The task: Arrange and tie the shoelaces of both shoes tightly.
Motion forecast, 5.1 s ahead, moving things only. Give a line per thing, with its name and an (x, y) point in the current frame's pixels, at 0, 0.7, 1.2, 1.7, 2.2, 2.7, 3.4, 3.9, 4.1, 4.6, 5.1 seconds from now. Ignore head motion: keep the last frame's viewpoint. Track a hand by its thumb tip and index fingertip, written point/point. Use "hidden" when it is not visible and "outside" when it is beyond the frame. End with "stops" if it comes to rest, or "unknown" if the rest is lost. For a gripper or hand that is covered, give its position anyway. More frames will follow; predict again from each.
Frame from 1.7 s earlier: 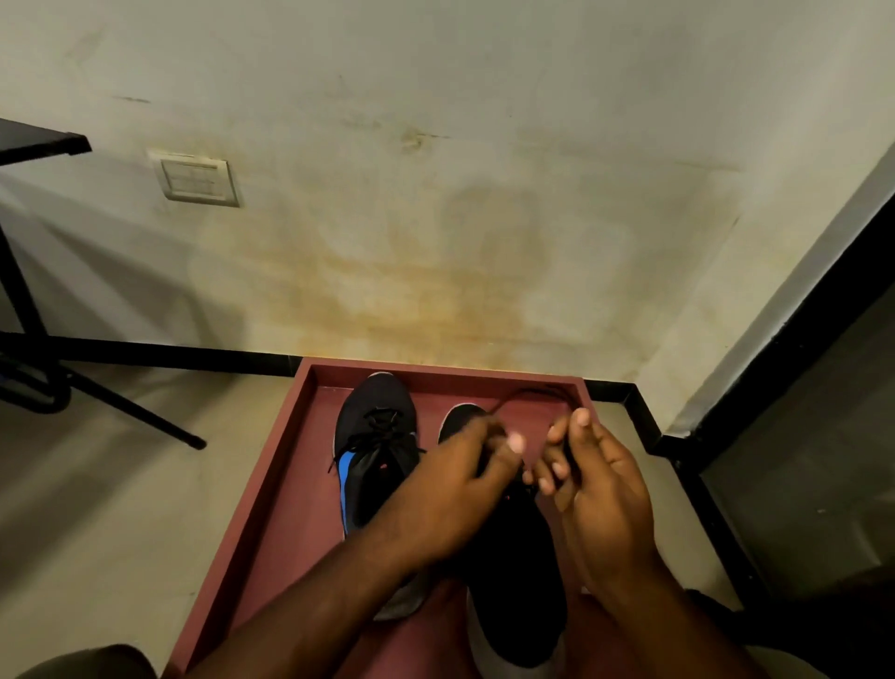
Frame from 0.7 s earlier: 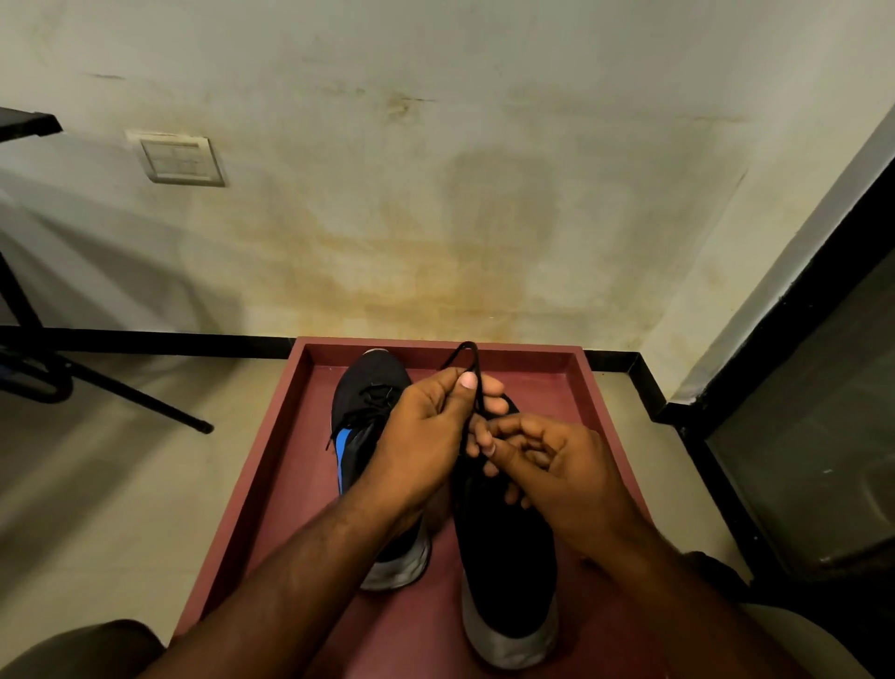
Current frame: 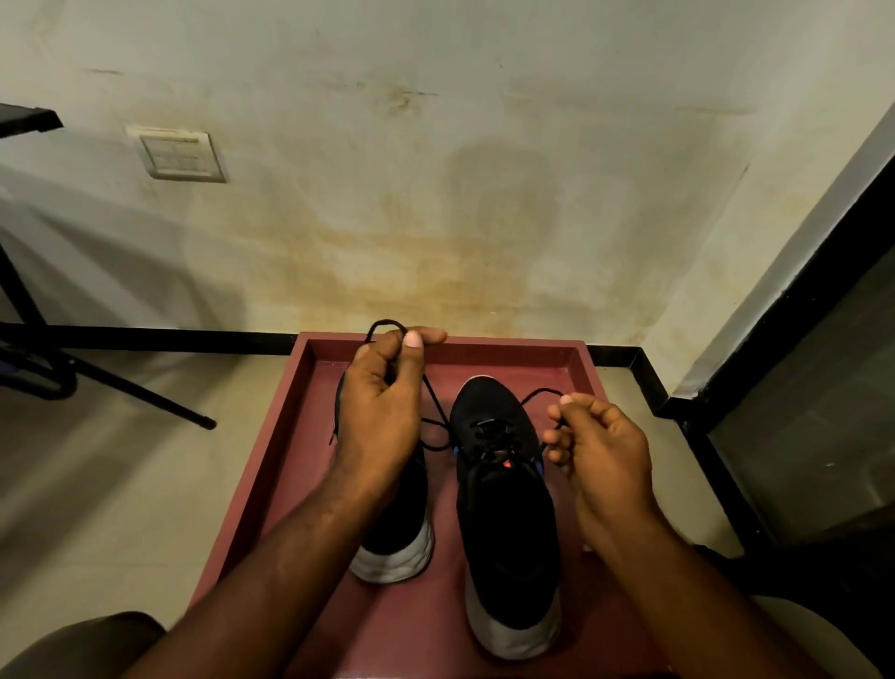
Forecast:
black shoelace: (489, 437) (508, 426) (509, 421) (507, 439) (497, 438) (505, 446) (506, 462) (517, 443) (519, 438) (519, 440) (501, 455)
left hand: (409, 333)/(437, 330) (521, 441)/(517, 395) (496, 445)/(493, 425) (491, 435)/(493, 440) (485, 413)/(483, 446) (489, 411)/(490, 434) (457, 448)/(443, 445) (493, 422)/(505, 415) (501, 429)/(508, 411) (502, 436)/(488, 419) (456, 442)/(465, 412)
right hand: (561, 405)/(558, 399) (501, 428)/(501, 414) (502, 434)/(498, 408) (520, 433)/(513, 436) (514, 426)/(510, 451) (547, 423)/(548, 389) (569, 466)/(578, 476) (555, 402)/(534, 407) (547, 408)/(533, 389) (547, 408)/(547, 396) (542, 458)/(539, 451)

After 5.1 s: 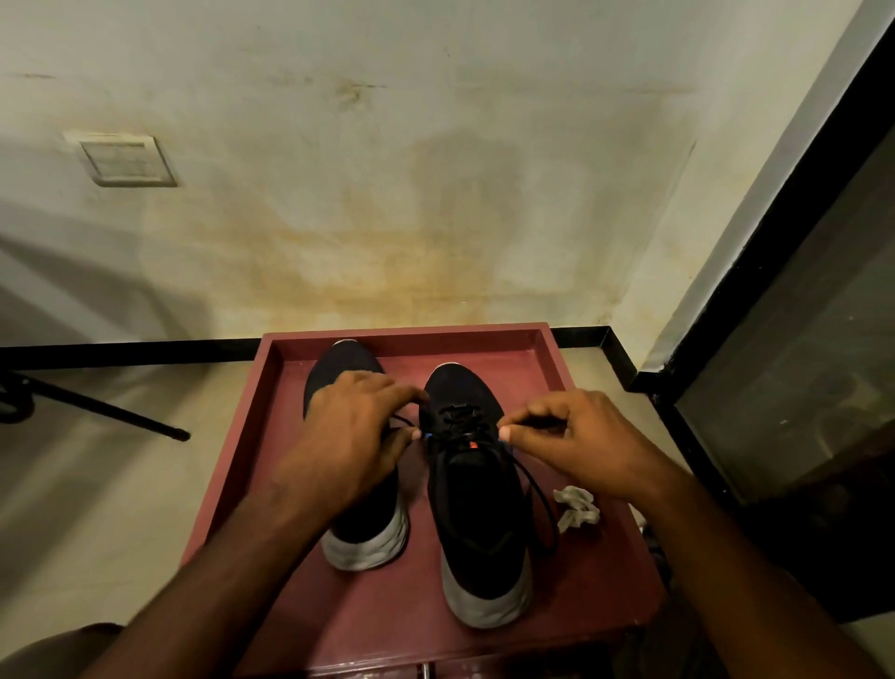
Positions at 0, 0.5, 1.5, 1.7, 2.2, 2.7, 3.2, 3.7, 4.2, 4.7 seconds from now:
black shoelace: (466, 435) (469, 439) (472, 417) (475, 421) (474, 422) (468, 425) (461, 432) (463, 427) (455, 423) (459, 419)
left hand: (421, 427)/(428, 397) (441, 429)/(425, 431) (458, 423)/(462, 403) (467, 428)/(462, 412) (464, 425)/(472, 414) (460, 421)/(452, 409) (453, 424)/(452, 415) (452, 421)/(455, 439) (448, 414)/(463, 432) (445, 407)/(440, 394)
right hand: (504, 434)/(501, 429) (505, 435)/(512, 444) (488, 414)/(480, 395) (486, 408)/(478, 394) (473, 433)/(485, 398) (473, 437)/(476, 408) (470, 432)/(461, 420) (475, 414)/(463, 407) (470, 421)/(461, 400) (482, 409)/(476, 405)

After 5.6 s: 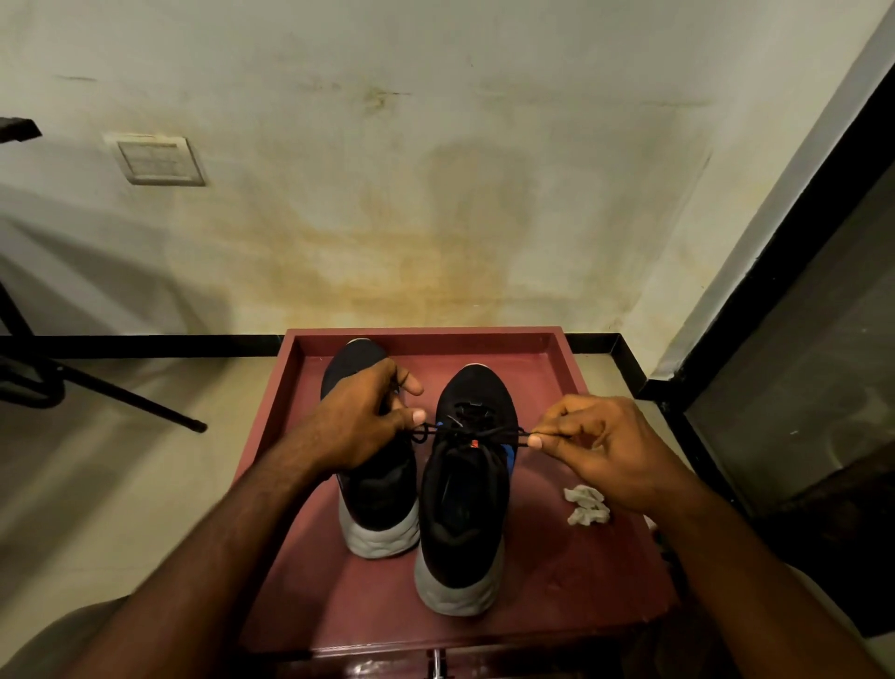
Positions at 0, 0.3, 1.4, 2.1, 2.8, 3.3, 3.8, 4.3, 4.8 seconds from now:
black and blue sneaker: (378, 473) (378, 473) (381, 443) (390, 444) stops
black and blue sneaker: (467, 487) (467, 489) (470, 434) stops
black shoelace: (473, 433) (469, 441) (467, 393) stops
crumpled white tissue: (586, 505) (586, 505) (586, 505) (586, 505) (586, 505) (577, 505) (522, 463) (528, 478) (533, 492)
left hand: (423, 411)/(417, 392) (416, 415)/(405, 400) (403, 501)/(377, 492) (418, 509)/(386, 441) (426, 512)/(402, 482) (411, 467)/(368, 404) (429, 489)/(404, 429) (342, 375)/(369, 380) (375, 371)/(338, 342)
right hand: (534, 441)/(530, 441) (522, 463)/(515, 457) (485, 499)/(503, 486) (445, 500)/(467, 441) (454, 503)/(477, 490) (578, 530)/(564, 489) (516, 433)/(514, 422) (506, 386)/(494, 392) (516, 412)/(515, 412)

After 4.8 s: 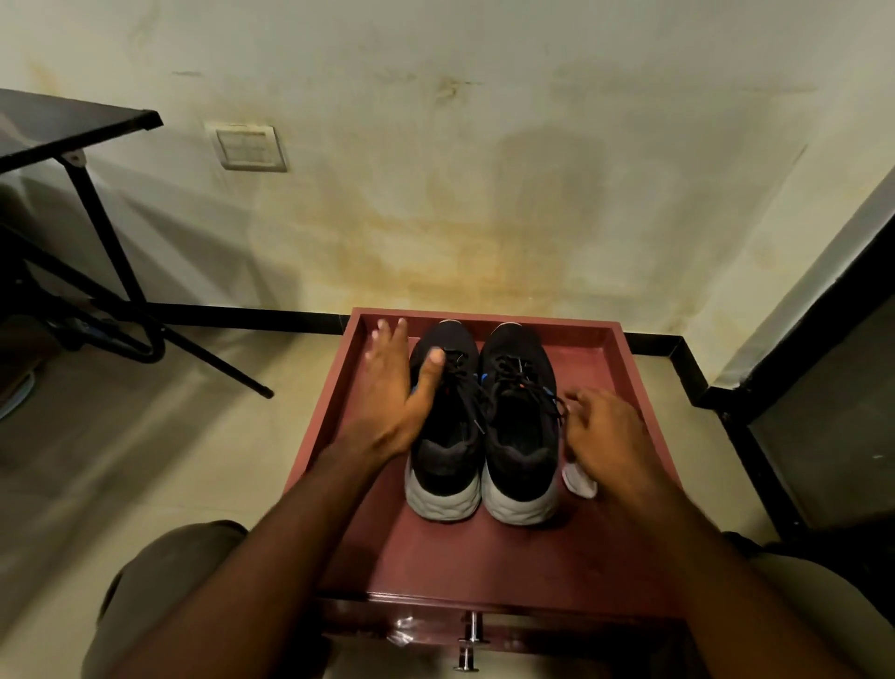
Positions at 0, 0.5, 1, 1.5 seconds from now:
crumpled white tissue: (579, 480) (579, 480) (639, 498) (651, 440)
left hand: (437, 348)/(403, 320) (324, 437)/(306, 441) (325, 442)/(304, 439) (326, 424)/(308, 413)
right hand: (568, 401)/(566, 401) (606, 473)/(633, 426) (627, 509)/(640, 500) (663, 452)/(628, 435)

